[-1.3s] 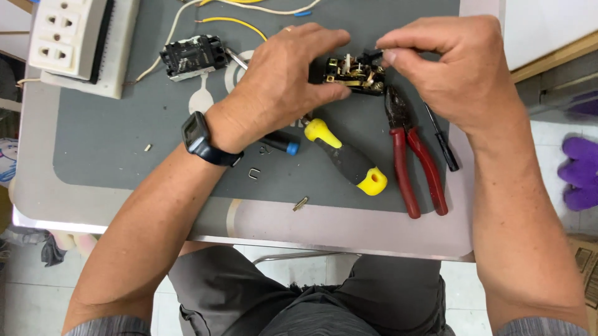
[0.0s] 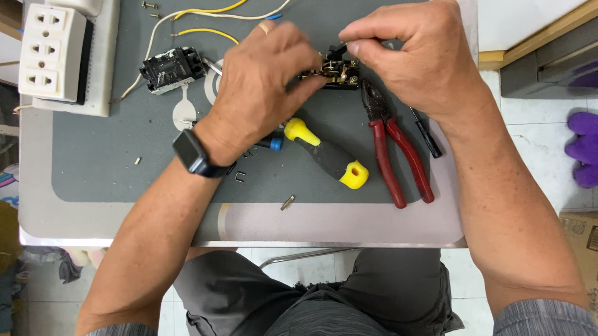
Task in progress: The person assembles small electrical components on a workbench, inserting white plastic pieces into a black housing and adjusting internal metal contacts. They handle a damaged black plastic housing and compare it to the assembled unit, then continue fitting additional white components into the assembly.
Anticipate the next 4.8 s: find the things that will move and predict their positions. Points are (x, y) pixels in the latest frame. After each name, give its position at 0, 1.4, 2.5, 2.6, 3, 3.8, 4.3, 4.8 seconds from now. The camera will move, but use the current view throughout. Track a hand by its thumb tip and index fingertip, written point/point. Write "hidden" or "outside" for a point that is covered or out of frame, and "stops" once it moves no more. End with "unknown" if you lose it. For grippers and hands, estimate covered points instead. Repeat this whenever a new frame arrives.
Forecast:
left hand: (323, 77)/(316, 61) (323, 76)/(319, 41) (326, 70)/(317, 61) (325, 72)/(316, 62) (328, 73)/(316, 64) (329, 71)/(333, 49) (329, 71)/(334, 56) (323, 74)/(325, 61)
right hand: (355, 36)/(342, 39) (353, 31)/(351, 23) (354, 32)/(347, 25) (356, 32)/(347, 24) (354, 37)/(344, 30) (350, 42)/(336, 42) (327, 47)/(327, 48) (318, 49)/(319, 49)

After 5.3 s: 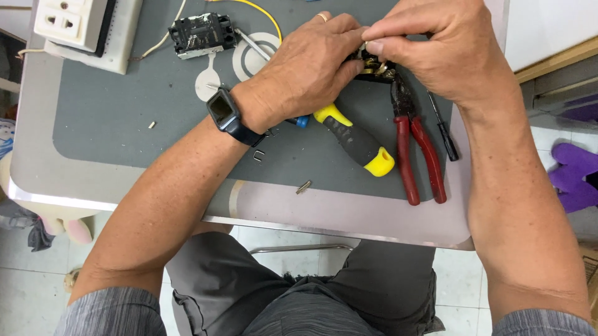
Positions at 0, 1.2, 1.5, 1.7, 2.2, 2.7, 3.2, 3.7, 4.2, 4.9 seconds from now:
scuffed black plastic housing cover: (202, 35) (202, 35) (202, 35) (202, 35) (202, 35) (202, 35) (202, 35) (202, 35) (208, 36) (365, 28)
black switch base with brass contacts: (372, 68) (391, 71) (382, 71) (381, 70) (380, 68) (381, 69) (382, 70) (374, 69) (382, 68) (382, 68)
left hand: (360, 58)/(362, 50) (373, 66)/(377, 59) (365, 66)/(374, 55) (364, 66)/(380, 55) (366, 64)/(376, 48) (367, 65)/(374, 49) (367, 66)/(378, 53) (362, 67)/(379, 45) (206, 57)/(216, 12) (362, 51)/outside
right hand: (368, 37)/(364, 35) (370, 42)/(364, 47) (373, 41)/(375, 48) (376, 45)/(374, 52) (398, 47)/(390, 44) (402, 49)/(399, 43) (378, 41)/(378, 41) (365, 38)/(370, 35) (437, 1)/(425, 25) (381, 91)/(395, 46)

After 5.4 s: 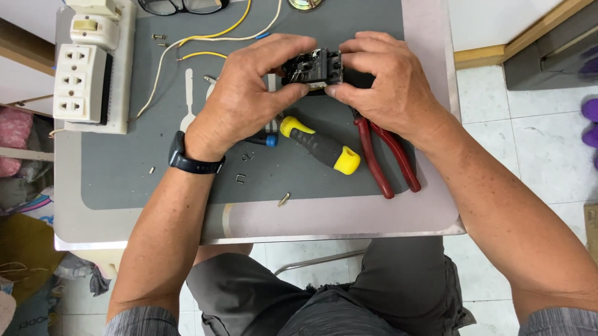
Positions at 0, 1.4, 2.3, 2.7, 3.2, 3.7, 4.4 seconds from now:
scuffed black plastic housing cover: (312, 68) (333, 68) (344, 67) (348, 35) (299, 55) (313, 67) (314, 68)
left hand: (305, 86)/(317, 44) (354, 109)/(322, 19) (342, 124)/(323, 48) (348, 118)/outside (293, 81)/(293, 41) (307, 86)/(314, 53) (308, 87)/(317, 55)
right hand: (333, 88)/(337, 63) (367, 59)/(334, 69) (378, 70)/(348, 65) outside (348, 101)/(348, 53) (335, 97)/(342, 59) (335, 88)/(344, 65)

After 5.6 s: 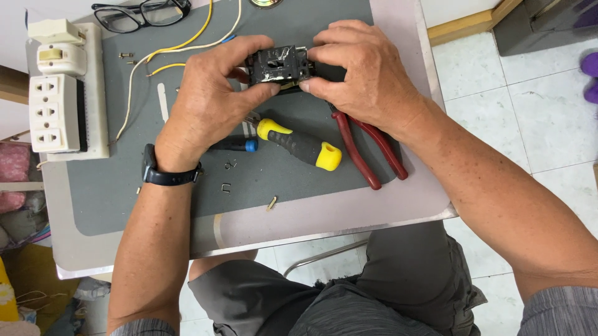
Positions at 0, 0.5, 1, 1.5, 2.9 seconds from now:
scuffed black plastic housing cover: (278, 65) (281, 68) (282, 55) (287, 57) (280, 68)
black switch base with brass contacts: (291, 86) (293, 88) (294, 84) (295, 84) (271, 91)
left hand: (273, 88)/(276, 47) (272, 88)/(276, 46) (283, 78)/(274, 39) (285, 79)/(277, 39) (267, 92)/(268, 54)
right hand: (309, 81)/(310, 60) (308, 85)/(310, 64) (306, 78)/(306, 68) (304, 77)/(316, 74) (301, 82)/(292, 45)

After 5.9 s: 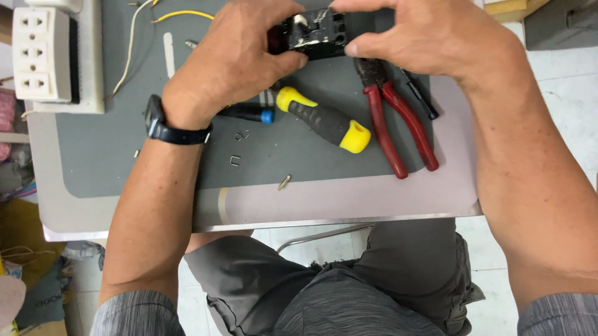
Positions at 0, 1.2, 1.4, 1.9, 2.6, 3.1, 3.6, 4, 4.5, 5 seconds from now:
scuffed black plastic housing cover: (313, 33) (313, 37) (313, 36) outside (304, 16) (310, 7) (322, 5) (342, 3) (330, 3) outside
black switch base with brass contacts: (320, 52) (318, 56) (318, 54) outside outside outside (328, 30) (348, 25) (332, 29) outside
left hand: (293, 60)/(304, 34) (300, 63)/(284, 53) (302, 62)/(294, 45) (291, 24)/outside (268, 14)/outside (261, 4)/outside (318, 48)/outside (322, 48)/outside (300, 10)/outside outside
right hand: (353, 48)/(340, 9) (336, 50)/(338, 20) (337, 51)/(334, 13) (318, 28)/outside (314, 34)/outside (304, 46)/outside outside outside/(344, 29) outside/(331, 18) (323, 16)/(327, 5)

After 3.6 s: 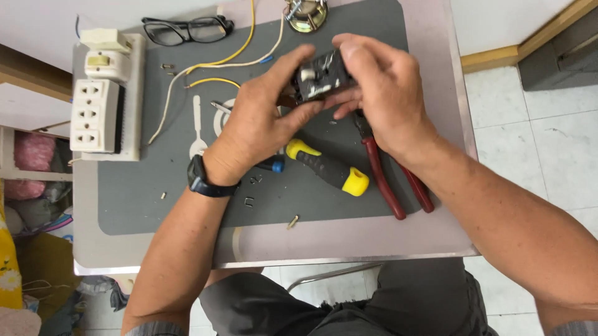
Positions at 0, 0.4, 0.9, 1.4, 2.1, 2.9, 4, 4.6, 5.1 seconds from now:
scuffed black plastic housing cover: (320, 77) (336, 74) (326, 75) (312, 65) (300, 78) (303, 77) (292, 74) (317, 91) (311, 74)
black switch base with brass contacts: (326, 94) (342, 90) (329, 94) (333, 71) (327, 81) (330, 78) (320, 79) (320, 107) (318, 100)
left hand: (319, 107)/(313, 49) (322, 108)/(322, 53) (303, 81)/(309, 53) (283, 69)/(305, 41) (295, 99)/(301, 56) (300, 102)/(297, 57) (292, 103)/(290, 53) (311, 109)/(319, 78) (307, 98)/(305, 52)
right hand: (349, 49)/(330, 45) (354, 52)/(339, 93) (339, 54)/(328, 86) (319, 90)/(322, 80) (314, 110)/(321, 93) (324, 100)/(308, 76) (314, 107)/(314, 67) (333, 112)/(332, 79) (332, 116)/(337, 83)

